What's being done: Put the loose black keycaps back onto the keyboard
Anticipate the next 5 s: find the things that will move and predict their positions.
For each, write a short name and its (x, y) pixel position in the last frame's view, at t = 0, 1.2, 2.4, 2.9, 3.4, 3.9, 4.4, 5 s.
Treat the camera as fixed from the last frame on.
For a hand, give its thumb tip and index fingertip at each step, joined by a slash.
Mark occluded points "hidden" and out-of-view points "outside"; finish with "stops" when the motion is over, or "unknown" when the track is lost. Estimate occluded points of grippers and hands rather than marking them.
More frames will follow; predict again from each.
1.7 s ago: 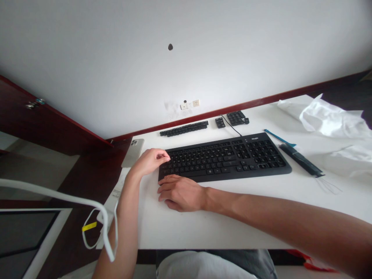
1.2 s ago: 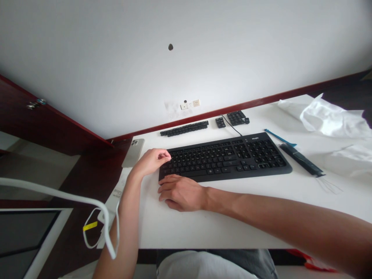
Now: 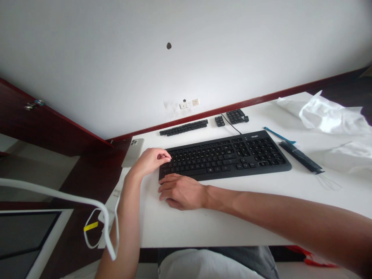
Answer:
small black keycap: hidden hidden hidden hidden (168, 135) (168, 135) (168, 136) (171, 145)
left hand: (170, 159)/(170, 160) (169, 158)/(171, 148) (169, 160)/(171, 149) (170, 159)/(171, 148) (166, 142)/(167, 142) (165, 138)/(166, 133) (167, 139)/(168, 137) (170, 145)/(170, 145)

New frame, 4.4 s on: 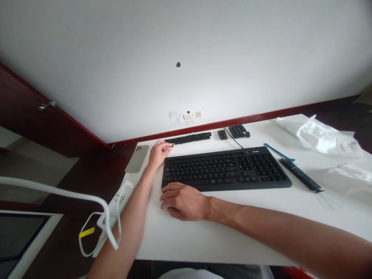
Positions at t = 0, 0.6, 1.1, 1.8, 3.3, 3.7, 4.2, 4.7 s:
small black keycap: (173, 145) (177, 153) (176, 164) (176, 167) stops
left hand: (171, 148)/(172, 146) (175, 154)/(175, 154) (175, 165)/(174, 164) (175, 168)/(176, 168) (175, 169)/(176, 170) (174, 169)/(175, 170) (175, 171)/(176, 168) (176, 169)/(176, 167)
right hand: (168, 210)/(163, 209) (169, 210)/(164, 212) (185, 163)/(178, 164) (181, 168)/(176, 168) (181, 168)/(178, 169) (181, 168)/(177, 169) (181, 168)/(178, 170) (184, 166)/(177, 167)

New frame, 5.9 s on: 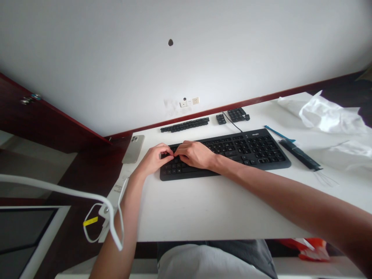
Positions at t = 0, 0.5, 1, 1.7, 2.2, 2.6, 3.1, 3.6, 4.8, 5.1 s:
left hand: (173, 157)/(173, 157) (173, 157)/(174, 156) (172, 155)/(169, 142) (174, 156)/(173, 146) (174, 155)/(174, 148) (173, 155)/(173, 147) (171, 152)/(172, 146) (170, 155)/(172, 145) (163, 131)/(171, 129) (165, 132)/(172, 130)
right hand: (181, 156)/(176, 158) (181, 157)/(177, 159) (179, 159)/(177, 159) (187, 181)/(178, 159) (186, 179)/(177, 158) (185, 181)/(177, 159) (180, 164)/(174, 150) (178, 161)/(170, 148) (178, 167)/(171, 164) (178, 167)/(171, 164)

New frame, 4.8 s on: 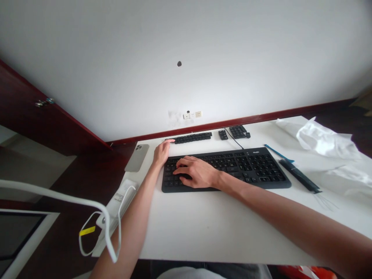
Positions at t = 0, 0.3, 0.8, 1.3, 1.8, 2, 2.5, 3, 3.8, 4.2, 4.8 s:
small black keycap: (176, 143) (177, 143) (177, 144) (176, 146) (184, 150) (185, 153) (184, 156) (183, 160) (180, 165) (180, 167) (181, 170)
left hand: (169, 143)/(175, 141) (171, 143)/(177, 142) (177, 147)/(176, 145) (176, 149)/(176, 146) (183, 154)/(185, 151) (185, 156)/(187, 154) (185, 153)/(184, 157) (182, 160)/(181, 159) (182, 153)/(183, 155) stops
right hand: (182, 179)/(175, 175) (182, 179)/(175, 175) (182, 178)/(176, 176) (183, 173)/(176, 173) (191, 152)/(185, 148) (191, 154)/(184, 154) (187, 156)/(184, 156) (187, 162)/(184, 162) (185, 165)/(179, 166) (185, 168)/(179, 169) (184, 170)/(180, 172)

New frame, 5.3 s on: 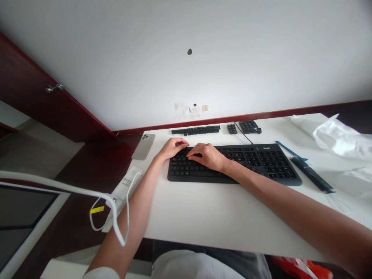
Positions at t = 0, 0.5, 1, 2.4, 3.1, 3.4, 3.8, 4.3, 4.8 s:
right hand: (190, 158)/(186, 158) (191, 159)/(188, 162) (191, 159)/(188, 161) (200, 190)/(189, 160) (199, 186)/(189, 160) stops

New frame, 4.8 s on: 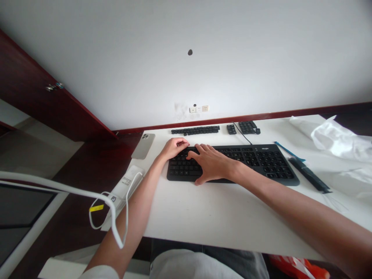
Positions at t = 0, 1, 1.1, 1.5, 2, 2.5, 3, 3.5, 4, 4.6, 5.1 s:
left hand: (189, 144)/(189, 146) (189, 144)/(189, 146) (189, 144)/(189, 146) (190, 144)/(189, 146) (190, 143)/(189, 146) (189, 151)/(192, 147) (189, 156)/(193, 147) stops
right hand: (198, 184)/(188, 159) (198, 184)/(189, 160) (198, 184)/(189, 160) (198, 183)/(190, 160) (198, 184)/(190, 160) (197, 183)/(189, 160) (194, 164)/(189, 161) (192, 157)/(191, 157) (190, 157)/(191, 147) (189, 160)/(189, 147) (191, 158)/(187, 146)

